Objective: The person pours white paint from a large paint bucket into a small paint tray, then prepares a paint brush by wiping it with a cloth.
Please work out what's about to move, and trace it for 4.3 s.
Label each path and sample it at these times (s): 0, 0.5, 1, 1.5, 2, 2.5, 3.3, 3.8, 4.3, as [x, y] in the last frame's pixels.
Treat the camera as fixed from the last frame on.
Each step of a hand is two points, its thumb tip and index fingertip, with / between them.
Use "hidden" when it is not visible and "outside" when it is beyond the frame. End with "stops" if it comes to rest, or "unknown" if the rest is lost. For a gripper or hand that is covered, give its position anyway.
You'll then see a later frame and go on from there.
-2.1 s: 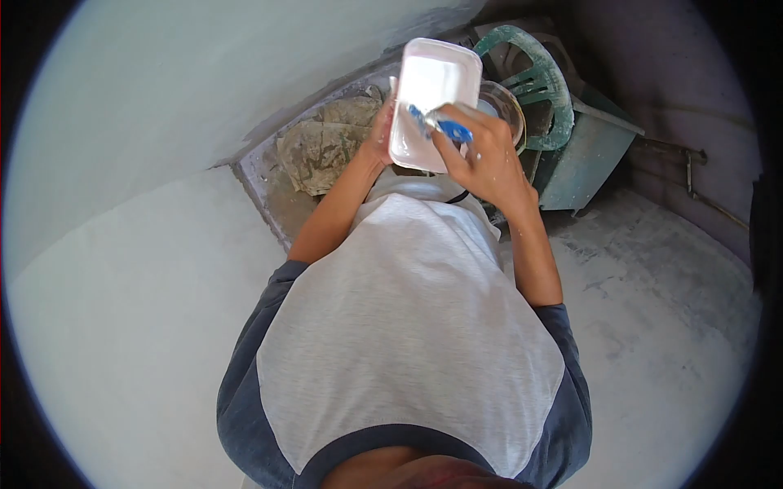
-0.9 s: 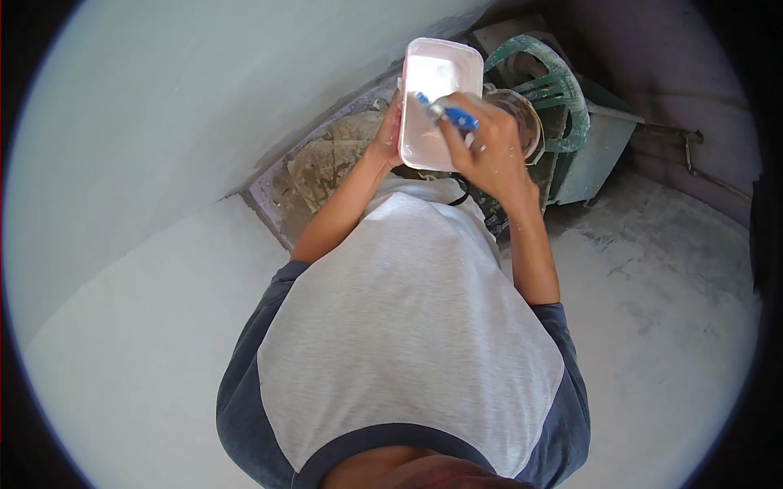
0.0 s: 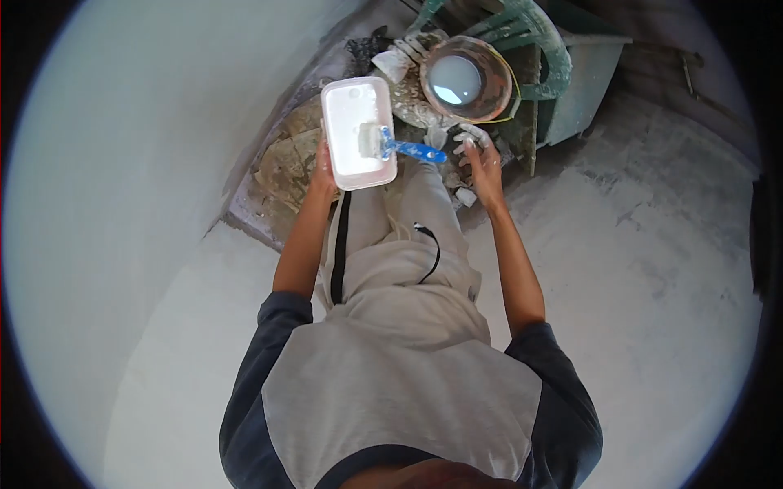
pink rectangular paint tray: [360, 133] [398, 119] [397, 118] [388, 125] [390, 129] [394, 126] [401, 121] stops
blue-handled paint brush: [401, 148] [432, 138] [431, 130] [423, 133] [425, 141] [430, 139] [439, 135] stops
paint-stained orange bucket with yellow handle: [466, 79] [472, 78] [471, 76] [481, 61] [473, 48] [468, 45] [464, 46] stops
left hand: [323, 126]/[351, 118] [375, 114]/[389, 110] [373, 112]/[387, 107] [363, 121]/[375, 116] [359, 121]/[380, 118] unknown
right hand: [459, 148]/[461, 132] [508, 106]/[509, 109] [499, 101]/[502, 104] [529, 93]/[532, 88] [540, 82]/[544, 82] [541, 79]/[546, 78] stops

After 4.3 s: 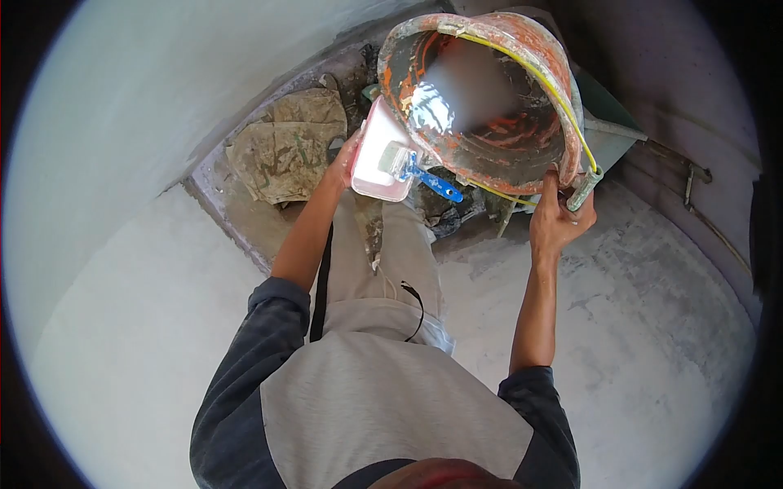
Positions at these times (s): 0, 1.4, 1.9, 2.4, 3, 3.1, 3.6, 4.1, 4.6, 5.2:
pink rectangular paint tray: [385, 149] [385, 150] [386, 148] [366, 138] [364, 154] [362, 156] [367, 154] [395, 145] [515, 229] [506, 305]
blue-handled paint brush: [422, 175] [423, 176] [422, 175] [399, 163] [396, 179] [393, 180] [397, 182] [434, 178] [593, 310] [579, 371]
paint-stained orange bucket with yellow handle: [482, 104] [480, 101] [493, 102] [510, 121] [466, 117] [465, 116] [469, 124] [475, 116] stops
left hand: [363, 125]/[384, 131] [365, 124]/[386, 130] [365, 123]/[385, 126] [349, 125]/[375, 124] [352, 134]/[384, 135] [348, 137]/[383, 137] [352, 134]/[385, 136] [374, 123]/[405, 119] [478, 207]/[530, 193] [477, 305]/[512, 273]
right hand: [552, 171]/[563, 162] [554, 169]/[564, 165] [563, 171]/[572, 165] [548, 178]/[555, 173] [493, 153]/[497, 153] [492, 152]/[496, 151] [493, 159]/[492, 163] [528, 195]/[522, 175] [594, 313]/[606, 301] [575, 379]/[588, 360]

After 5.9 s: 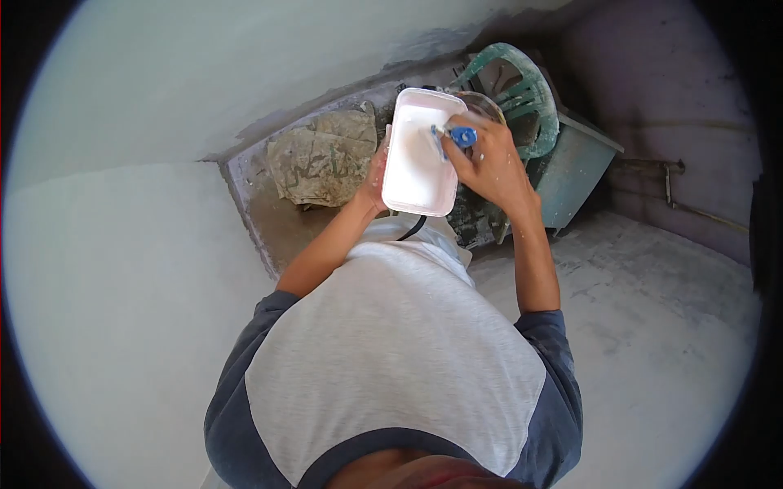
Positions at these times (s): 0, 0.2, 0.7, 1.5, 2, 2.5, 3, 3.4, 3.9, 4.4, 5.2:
pink rectangular paint tray: [423, 152] [360, 170] [281, 189] [317, 100] [368, 39] [357, 18] [314, 20] [299, 31] [288, 35] [284, 35] [290, 29]
blue-handled paint brush: [450, 136] [334, 159] [230, 198] [292, 64] [357, 10] [344, 7] [289, 11] [284, 3] [254, 21] [242, 32] [263, 6]
left hand: [387, 130]/[428, 131] [325, 155]/[361, 152] [253, 184]/[279, 174] [282, 96]/[313, 86] [330, 33]/[363, 26] [319, 16]/[355, 7] [280, 19]/[313, 9] [268, 30]/[298, 19] [258, 30]/[290, 22] [259, 27]/[289, 19] [265, 21]/[293, 15]
right hand: [449, 138]/[451, 126] [334, 167]/[337, 154] [232, 205]/[230, 195] [295, 67]/[294, 59] [360, 14]/[357, 11] [346, 11]/[347, 9] [289, 12]/[292, 10] [284, 7]/[287, 2] [255, 24]/[255, 20] [243, 34]/[245, 32] [265, 7]/[268, 4]

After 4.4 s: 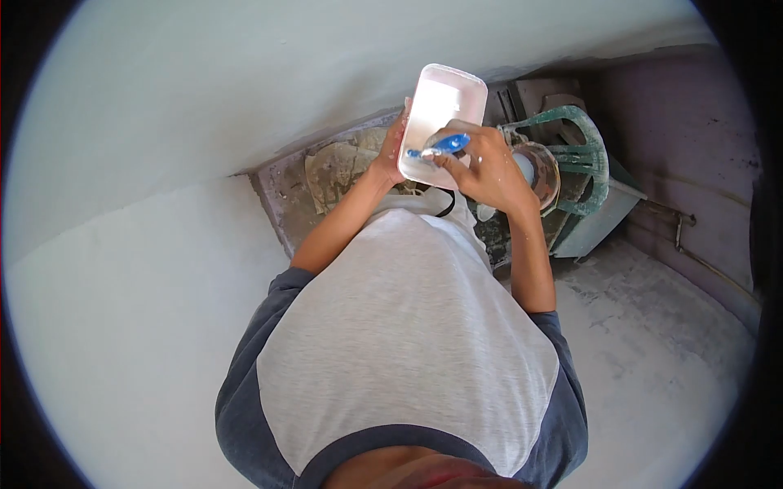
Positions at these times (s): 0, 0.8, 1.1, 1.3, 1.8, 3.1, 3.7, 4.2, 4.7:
pink rectangular paint tray: [442, 126] [445, 116] [453, 118] [448, 120] [444, 121] [431, 120] [454, 115] [515, 117] [548, 123]
blue-handled paint brush: [436, 149] [465, 115] [450, 139] [465, 117] [454, 123] [448, 114] [481, 100] [563, 95] [598, 105]
left hand: [404, 100]/[446, 102] [411, 91]/[447, 94] [412, 91]/[452, 95] [414, 94]/[451, 99] [410, 97]/[448, 100] [394, 98]/[432, 101] [424, 89]/[460, 98] [492, 85]/[521, 100] [531, 93]/[549, 108]
right hand: [441, 157]/[439, 149] [470, 121]/[471, 114] [453, 146]/[455, 137] [467, 122]/[470, 115] [457, 131]/[460, 124] [451, 125]/[450, 113] [488, 110]/[488, 96] [566, 101]/[567, 89] [598, 113]/[599, 102]

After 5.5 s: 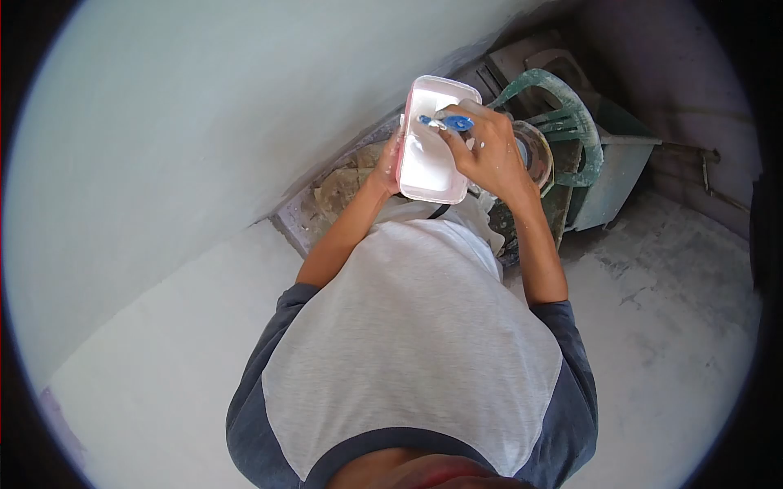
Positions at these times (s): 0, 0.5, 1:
pink rectangular paint tray: [437, 139] [390, 159] [376, 176]
blue-handled paint brush: [440, 123] [379, 160] [356, 177]
left hand: [399, 120]/[435, 120] [352, 143]/[392, 139] [340, 156]/[378, 157]
right hand: [452, 130]/[445, 114] [388, 169]/[382, 151] [363, 184]/[361, 172]

